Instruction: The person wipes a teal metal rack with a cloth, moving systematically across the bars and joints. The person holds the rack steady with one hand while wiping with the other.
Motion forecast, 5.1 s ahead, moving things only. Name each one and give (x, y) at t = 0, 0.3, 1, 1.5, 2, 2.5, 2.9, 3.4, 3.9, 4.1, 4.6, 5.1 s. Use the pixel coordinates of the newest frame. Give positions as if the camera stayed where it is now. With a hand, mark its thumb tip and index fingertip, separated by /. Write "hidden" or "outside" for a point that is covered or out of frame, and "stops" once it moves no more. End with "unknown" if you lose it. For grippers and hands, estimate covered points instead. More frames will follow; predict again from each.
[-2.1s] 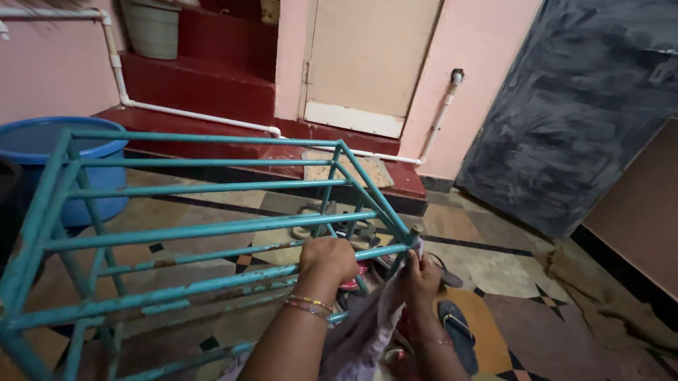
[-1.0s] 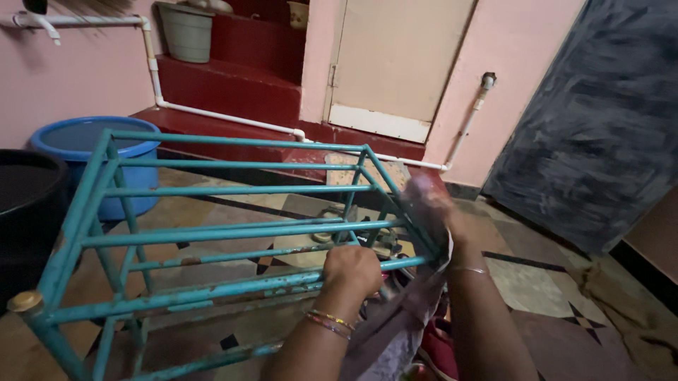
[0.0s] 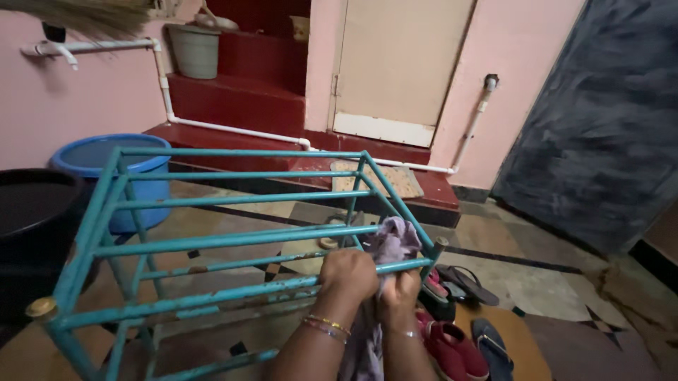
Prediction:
light purple cloth: (379, 286) (380, 288) (378, 277) (379, 276) (365, 296) (350, 316) (275, 266) (272, 265) (235, 273) (168, 275) (174, 338) (171, 337)
teal metal rack: (244, 259) (245, 255) (249, 255) (248, 254) (251, 262) (244, 251) (251, 258) (276, 253) (286, 251) (289, 248) (287, 251) (294, 249)
left hand: (367, 270)/(362, 270) (367, 270)/(361, 270) (366, 272)/(361, 271) (366, 269)/(362, 267) (389, 278)/(369, 273) (270, 258)/(267, 257) (146, 239)/(140, 255) (142, 233)/(132, 222) (102, 239)/(108, 233) (105, 238)/(117, 230) (105, 237)/(120, 229) (111, 238)/(123, 226)
right hand: (410, 242)/(400, 227) (415, 246)/(407, 236) (414, 240)/(410, 234) (415, 236)/(411, 231) (392, 239)/(394, 234) (352, 228)/(362, 223) (238, 241)/(253, 239) (235, 246)/(244, 233) (177, 259)/(171, 240) (106, 281)/(98, 240) (126, 270)/(111, 240) (103, 254)/(110, 241)

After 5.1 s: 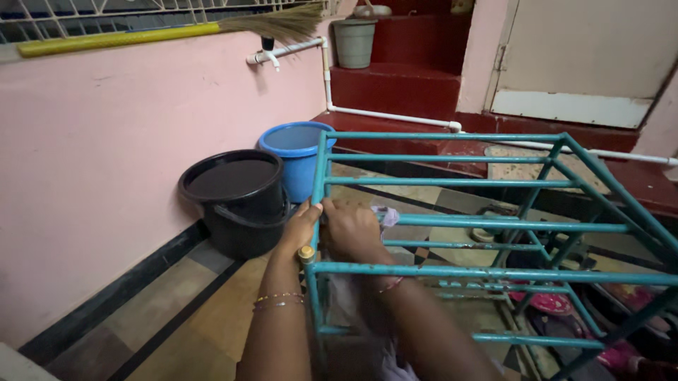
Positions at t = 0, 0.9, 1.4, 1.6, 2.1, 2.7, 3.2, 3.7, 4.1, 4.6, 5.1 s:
light purple cloth: (371, 296) (374, 308) (388, 306) (374, 316) (482, 360) (494, 347) (522, 373) outside outside outside outside
teal metal rack: (471, 238) (464, 239) (478, 238) (473, 236) (468, 250) (449, 242) (430, 239) (421, 237) (425, 246) (425, 237) (413, 236)
left hand: (317, 206)/(322, 196) (317, 202)/(320, 194) (321, 202)/(322, 196) (317, 204)/(318, 201) (330, 203)/(312, 185) (474, 243)/(446, 215) (488, 302)/(504, 273) (467, 325)/(443, 320) (472, 322)/(444, 327) (469, 314)/(444, 314) (464, 316)/(444, 318)
right hand: (324, 218)/(328, 208) (338, 232)/(328, 207) (345, 225)/(342, 206) (330, 231)/(326, 206) (468, 235)/(474, 225) (552, 243)/(554, 222) (587, 242)/(592, 216) (568, 297)/(562, 268) outside (525, 337)/(526, 315) (556, 330)/(561, 314)

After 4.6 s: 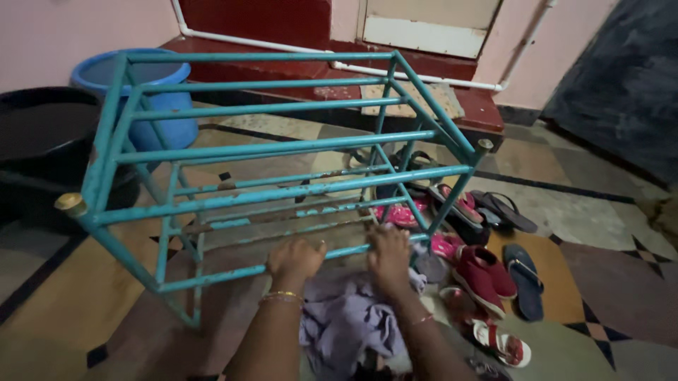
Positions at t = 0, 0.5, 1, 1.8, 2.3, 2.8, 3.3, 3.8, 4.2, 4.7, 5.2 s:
light purple cloth: (350, 317) (352, 315) (349, 315) (351, 313) (351, 313) (343, 307) (345, 318) (345, 304) (346, 320) (326, 314) (338, 322)
teal metal rack: (275, 175) (264, 176) (268, 175) (266, 177) (255, 177) (283, 171) (282, 171) (292, 174) (298, 170) (304, 164) (313, 164)
left hand: (323, 243)/(304, 248) (320, 246)/(306, 251) (319, 245)/(305, 254) (315, 245)/(305, 250) (315, 243)/(308, 249) (312, 246)/(303, 253) (311, 243)/(306, 251) (313, 244)/(306, 247) (358, 256)/(352, 242) (281, 272)/(283, 261) (305, 272)/(312, 255)
right hand: (373, 252)/(372, 232) (397, 239)/(401, 224) (391, 252)/(400, 230) (389, 237)/(386, 227) (382, 248)/(380, 235) (347, 253)/(345, 242) (367, 251)/(365, 225) (361, 245)/(357, 230) (359, 234)/(353, 225) (354, 245)/(356, 225) (350, 245)/(355, 226)

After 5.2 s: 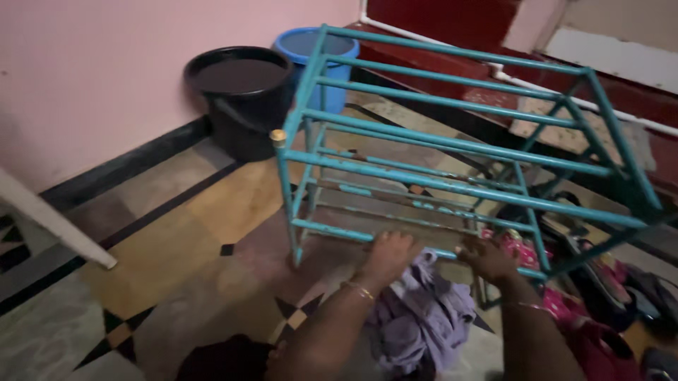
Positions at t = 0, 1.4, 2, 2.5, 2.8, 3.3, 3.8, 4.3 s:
light purple cloth: (422, 312) (379, 297) (378, 295) (405, 308) (386, 299) (382, 295) (383, 300) (376, 303)
teal metal rack: (450, 164) (455, 168) (455, 168) (453, 169) (459, 163) (458, 164) (464, 163) (456, 169)
left hand: (409, 255)/(420, 243) (323, 232)/(323, 226) (322, 231)/(324, 221) (414, 252)/(416, 244) (352, 233)/(353, 230) (321, 240)/(321, 217) (321, 240)/(329, 220) (328, 230)/(328, 225)
right hand: (456, 253)/(467, 239) (433, 263)/(433, 249) (430, 261)/(431, 248) (436, 264)/(433, 250) stops

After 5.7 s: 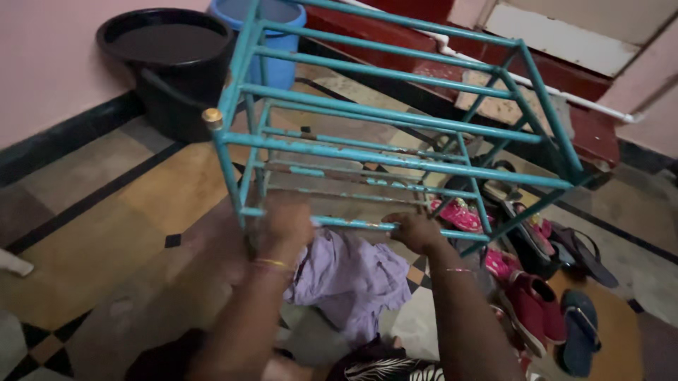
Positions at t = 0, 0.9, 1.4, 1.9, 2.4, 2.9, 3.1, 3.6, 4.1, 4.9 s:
light purple cloth: (347, 277) (363, 287) (374, 275) (372, 276) (387, 282) (383, 282) (391, 276) (361, 262) (346, 229) (317, 249)
teal metal rack: (387, 138) (376, 142) (365, 141) (362, 135) (359, 137) (374, 144) (392, 145) (404, 152) (404, 150) (391, 138)
left hand: (313, 225)/(303, 217) (359, 214)/(356, 211) (379, 219)/(360, 218) (384, 230)/(358, 222) (385, 231)/(357, 218) (380, 238)/(358, 228) (377, 242)/(351, 236) (337, 196)/(334, 190) (285, 169)/(272, 163) (285, 162)/(284, 155)
right hand: (391, 236)/(386, 221) (351, 240)/(364, 213) (444, 235)/(448, 222) (428, 237)/(428, 220) (472, 234)/(473, 238) (469, 241)/(471, 237) (470, 223)/(472, 221) (387, 175)/(383, 170) (345, 149)/(343, 139) (261, 180)/(257, 163)

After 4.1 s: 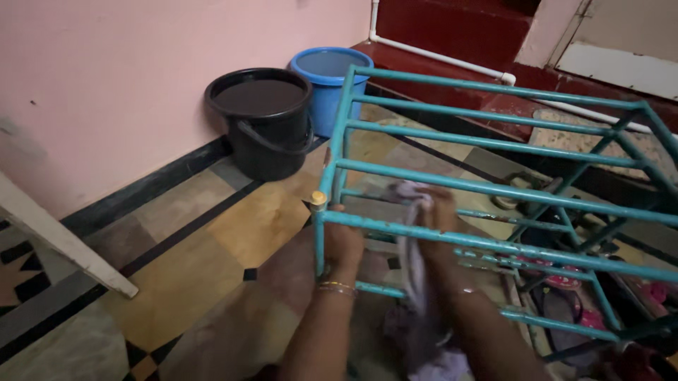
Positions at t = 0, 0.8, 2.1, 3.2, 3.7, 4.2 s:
light purple cloth: (424, 291) (389, 308) (393, 298) (385, 298) (404, 320) (401, 321)
left hand: (358, 218)/(345, 211) (361, 213)/(362, 207) (337, 182)/(331, 170) (339, 179)/(325, 163) (341, 191)/(330, 182) (340, 189)/(331, 179)
right hand: (426, 205)/(422, 194) (336, 229)/(332, 212) (343, 224)/(332, 209) (344, 222)/(334, 209) (344, 268)/(327, 260) (348, 261)/(331, 237)

